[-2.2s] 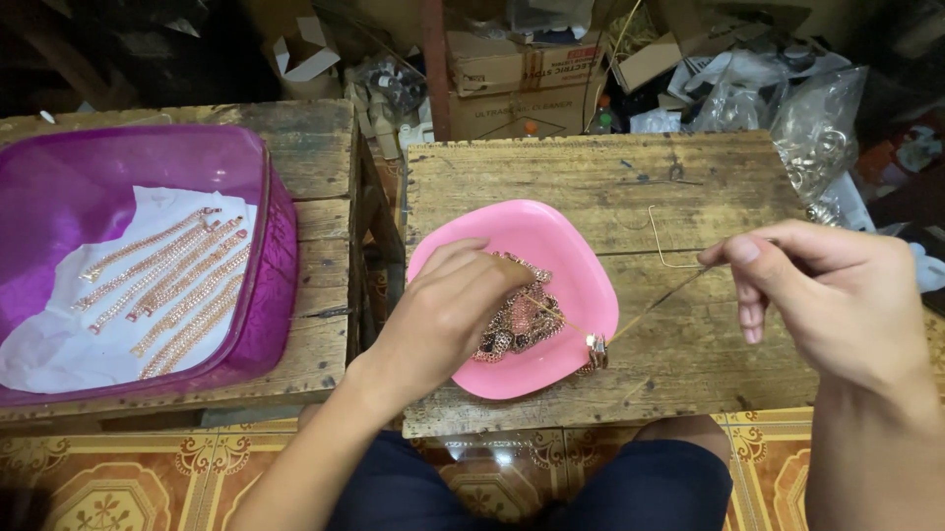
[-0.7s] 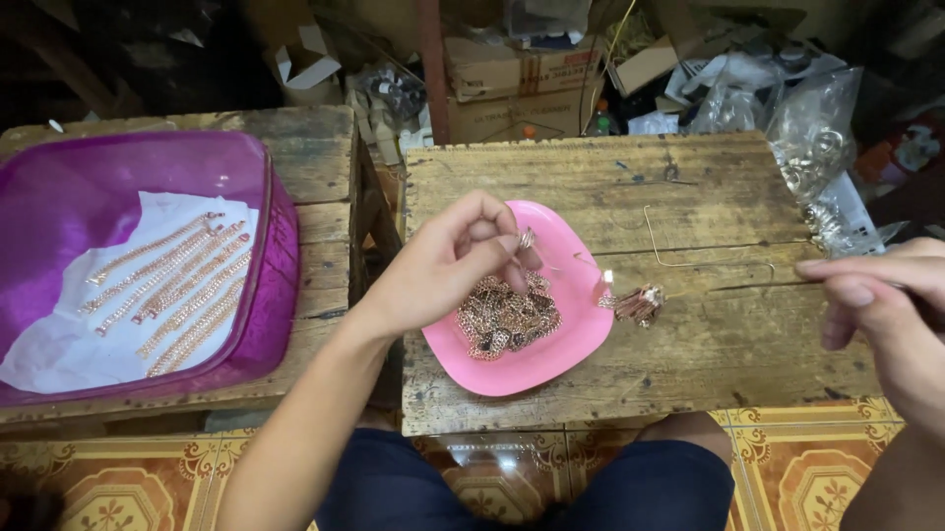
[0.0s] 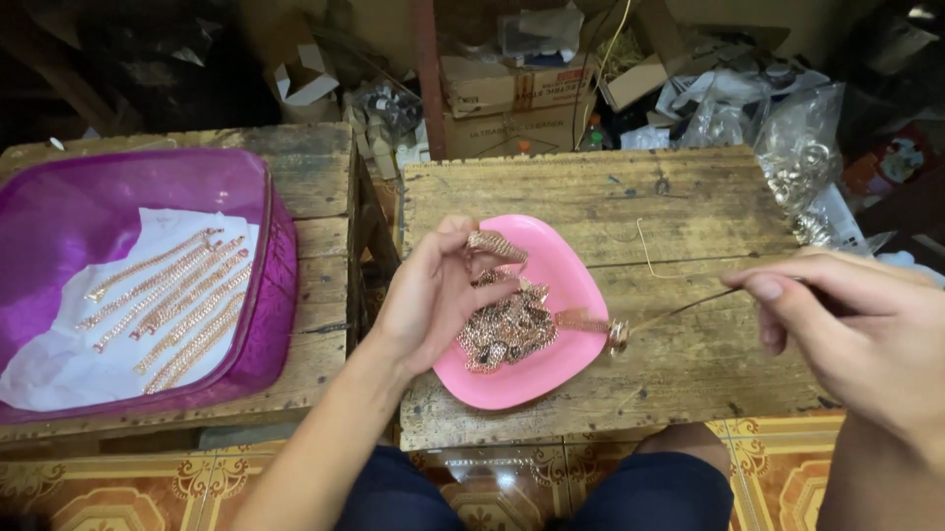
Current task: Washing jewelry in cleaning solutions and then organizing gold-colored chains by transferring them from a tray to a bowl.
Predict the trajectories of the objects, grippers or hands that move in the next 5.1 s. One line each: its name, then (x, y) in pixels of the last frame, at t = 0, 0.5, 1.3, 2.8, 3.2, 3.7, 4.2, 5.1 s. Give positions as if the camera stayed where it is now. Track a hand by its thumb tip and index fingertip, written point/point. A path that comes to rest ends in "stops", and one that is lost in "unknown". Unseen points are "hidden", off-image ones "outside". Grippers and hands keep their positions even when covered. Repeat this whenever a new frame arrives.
thin bent wire hook: (672, 313) (622, 320) (628, 315) (651, 317) (644, 310) (682, 306) (697, 311) (690, 308)
bunch of gold chain bracelets: (600, 329) (566, 375) (566, 370) (585, 350) (585, 355) (603, 330) (619, 330) (615, 332)
wide gold mesh bracelet: (498, 245) (446, 239) (442, 264) hidden hidden hidden hidden hidden
left hand: (469, 231)/(467, 241) (422, 212)/(429, 214) (433, 215)/(444, 239) (493, 280)/(526, 251) (502, 296)/(518, 285) (512, 292)/(527, 280) (511, 337)/(508, 316) (522, 274)/(525, 257)
right hand: (755, 266)/(732, 276) (684, 243)/(661, 266) (691, 241)/(668, 260) (733, 243)/(712, 259) (723, 229)/(703, 248) (790, 263)/(755, 268) stops

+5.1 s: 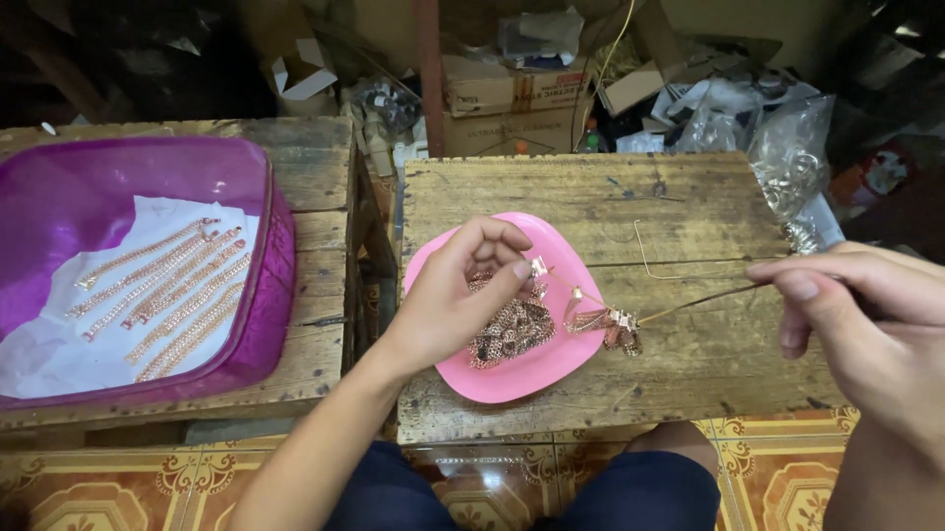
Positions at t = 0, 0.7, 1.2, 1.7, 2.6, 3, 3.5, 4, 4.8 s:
thin bent wire hook: (688, 305) (707, 296) (732, 287) (755, 279) (662, 294) (718, 307) (730, 313) (691, 323) (675, 320)
bunch of gold chain bracelets: (614, 327) (615, 315) (638, 315) (658, 314) (597, 330) (621, 324) (632, 325) (614, 337) (607, 342)
gold link bracelet: hidden (539, 287) (586, 258) hidden hidden hidden hidden hidden hidden
left hand: (525, 268)/(527, 253) (532, 287)/(550, 268) (508, 285)/(528, 272) (497, 266)/(527, 248) (519, 292)/(545, 253) (526, 291)/(538, 276) (534, 314)/(534, 309) (519, 281)/(545, 257) (524, 291)/(545, 276)
right hand: (786, 267)/(754, 270) (824, 261)/(778, 264) unknown

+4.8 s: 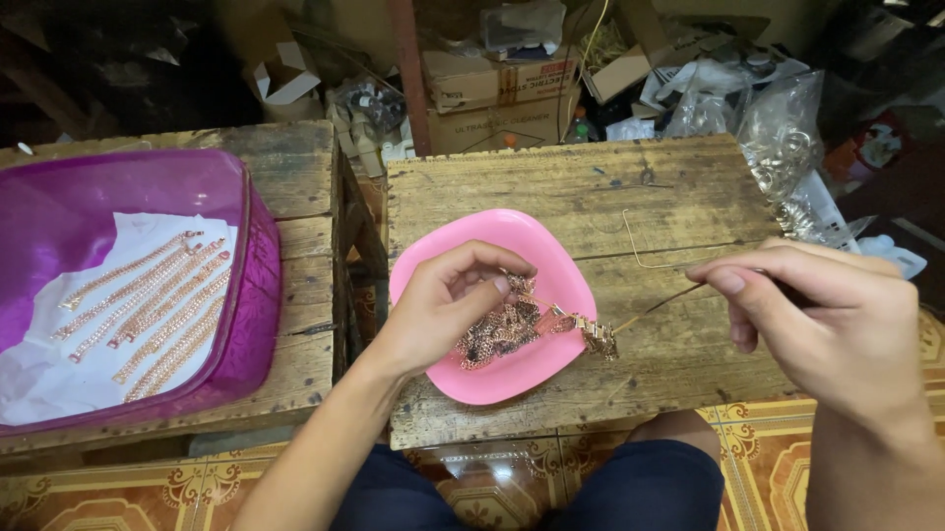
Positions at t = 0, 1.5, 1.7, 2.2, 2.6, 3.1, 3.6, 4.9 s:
thin bent wire hook: (657, 305) (756, 271) (664, 301) (659, 291) (738, 305) (719, 306) (680, 303) hidden
bunch of gold chain bracelets: (591, 332) (652, 299) (589, 342) (587, 334) (633, 320) (622, 326) (603, 325) hidden
gold link bracelet: hidden hidden hidden hidden hidden (528, 287) (508, 242) (568, 228)
left hand: (507, 285)/(527, 268) (495, 275)/(508, 265) (499, 279)/(517, 280) (498, 294)/(530, 287) (536, 309)/(524, 313) (510, 274)/(504, 269) (488, 250)/(507, 211) (511, 251)/(555, 265)
right hand: (719, 264)/(702, 273) (880, 191)/(828, 216) (755, 228)/(725, 244) (737, 224)/(712, 239) (868, 312)/(869, 352) (823, 264)/(785, 274) (762, 257)/(736, 268) unknown

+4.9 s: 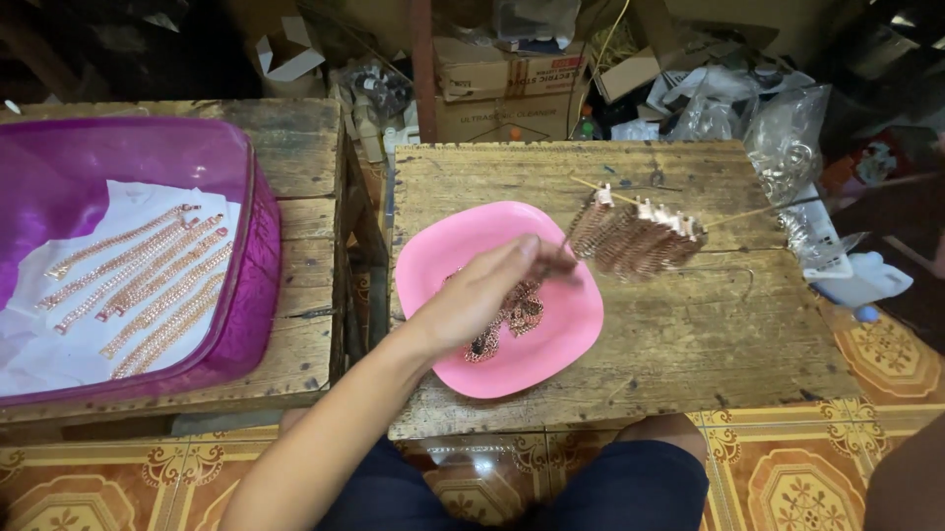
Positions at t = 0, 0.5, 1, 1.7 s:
thin bent wire hook: hidden (793, 244) (649, 281) (663, 283)
bunch of gold chain bracelets: hidden (669, 274) (585, 318) (591, 312)
left hand: (530, 242)/(570, 259) (482, 257)/(485, 246) (493, 263)/(519, 212) (489, 299)/(561, 252)

